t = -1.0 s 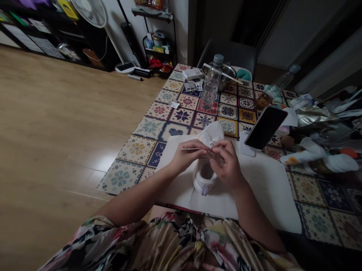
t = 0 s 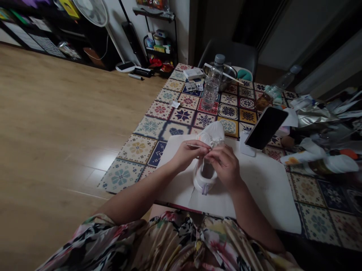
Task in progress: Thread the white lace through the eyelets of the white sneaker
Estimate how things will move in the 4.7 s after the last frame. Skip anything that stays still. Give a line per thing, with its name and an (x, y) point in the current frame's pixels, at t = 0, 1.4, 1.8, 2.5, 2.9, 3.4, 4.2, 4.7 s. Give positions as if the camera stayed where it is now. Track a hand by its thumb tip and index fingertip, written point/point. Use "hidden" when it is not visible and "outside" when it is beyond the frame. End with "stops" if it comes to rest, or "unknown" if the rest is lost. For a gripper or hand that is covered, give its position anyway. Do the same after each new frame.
white shoelace: (210, 148) (214, 154) (212, 152) (215, 153) (215, 152) stops
left hand: (210, 151)/(207, 149) (204, 145)/(201, 146) (205, 159)/(201, 158) (209, 155)/(207, 155) (214, 158)/(213, 155) stops
right hand: (208, 155)/(206, 158) (235, 163)/(234, 171) (222, 167)/(221, 166) (224, 153)/(221, 150) (216, 154)/(214, 155) (216, 156)/(215, 156) (215, 158)/(215, 147) (214, 156)/(212, 156)

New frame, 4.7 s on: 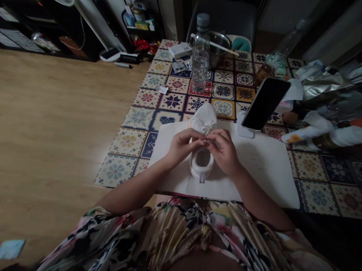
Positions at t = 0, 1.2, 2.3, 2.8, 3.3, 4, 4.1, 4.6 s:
white shoelace: (206, 135) (203, 141) (203, 141) (202, 145) (200, 142) (202, 136) (203, 134) (208, 154)
left hand: (207, 144)/(204, 142) (201, 131)/(197, 135) (203, 141)/(199, 142) (200, 144)/(199, 146) (197, 148)/(200, 146) (198, 155)/(200, 146) (198, 154)/(199, 144) (203, 149)/(200, 142)
right hand: (206, 142)/(204, 142) (204, 158)/(207, 161) (205, 154)/(207, 158) (207, 157)/(207, 161) (203, 153)/(201, 144) (200, 151)/(193, 147) (199, 148)/(194, 148) (221, 159)/(210, 162)

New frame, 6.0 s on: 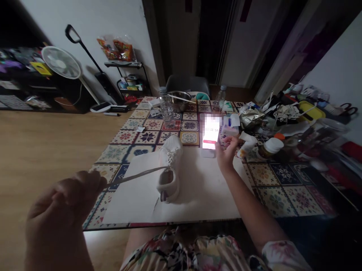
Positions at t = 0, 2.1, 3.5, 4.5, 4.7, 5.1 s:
white shoelace: hidden (168, 173) (169, 170) (168, 184) (171, 181) (171, 181)
right hand: (213, 143)/(221, 139) (182, 158)/(179, 163) (171, 171)/(170, 176) (172, 185)/(176, 193) (187, 177)/(194, 186) (191, 178)/(197, 186)

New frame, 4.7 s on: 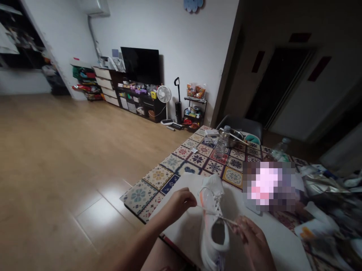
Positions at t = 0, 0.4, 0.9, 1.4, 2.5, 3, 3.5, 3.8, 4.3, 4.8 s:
white shoelace: (216, 214) (217, 214) (217, 208) (216, 212) (219, 202) (218, 203) (220, 205) (218, 204) (219, 205) (223, 208)
left hand: (195, 205)/(197, 208) (198, 205)/(194, 209) (211, 201)/(206, 207) (209, 207)/(204, 212) (217, 206)/(209, 211) (222, 209)/(214, 208) (224, 210)/(218, 200) (223, 211)/(218, 207) (225, 213)/(218, 210) (225, 211)/(222, 206)
right hand: (237, 220)/(239, 236) (241, 224)/(243, 239) (233, 207)/(230, 217) (232, 222)/(233, 234) (220, 205)/(214, 206) (219, 206)/(215, 205) (220, 208)/(221, 205) (221, 207)/(221, 205) (220, 211)/(217, 208) (222, 218)/(222, 204)

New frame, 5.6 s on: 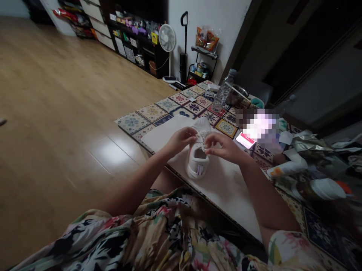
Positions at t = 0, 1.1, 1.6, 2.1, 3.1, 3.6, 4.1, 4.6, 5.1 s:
left hand: (198, 138)/(196, 137) (201, 148)/(197, 150) (183, 137)/(184, 139) (207, 148)/(204, 145) (205, 144)/(201, 145) (173, 118)/(171, 123) (191, 140)/(188, 140) (194, 143)/(191, 150) (196, 140)/(196, 142)
right hand: (203, 151)/(205, 149) (204, 150)/(205, 150) (235, 123)/(232, 127) (209, 149)/(201, 148) (204, 152)/(200, 150) (238, 121)/(236, 130) (211, 142)/(218, 150) (213, 151)/(216, 152) (209, 138)/(208, 136)

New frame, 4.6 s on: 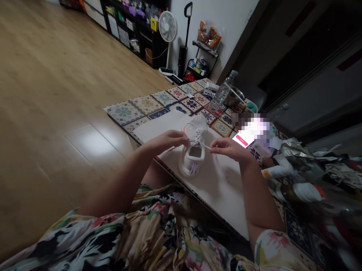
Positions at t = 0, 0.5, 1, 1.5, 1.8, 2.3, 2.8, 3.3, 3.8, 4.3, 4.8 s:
left hand: (190, 141)/(187, 148) (194, 139)/(193, 140) (204, 142)/(201, 140) (205, 140)/(200, 137) (204, 140)/(202, 137) (202, 139)/(200, 138) (204, 138)/(197, 138) (195, 130)/(191, 132) (197, 140)/(197, 140) (196, 146)/(200, 145) (198, 143)/(198, 146)
right hand: (210, 151)/(211, 152) (206, 137)/(205, 136) (200, 141)/(198, 136) (204, 136)/(204, 136) (204, 135)/(207, 134) (200, 140)/(199, 141) (202, 142)/(200, 142) (197, 158)/(203, 159) (202, 140)/(201, 140) (211, 141)/(208, 145) (202, 146)/(201, 144)

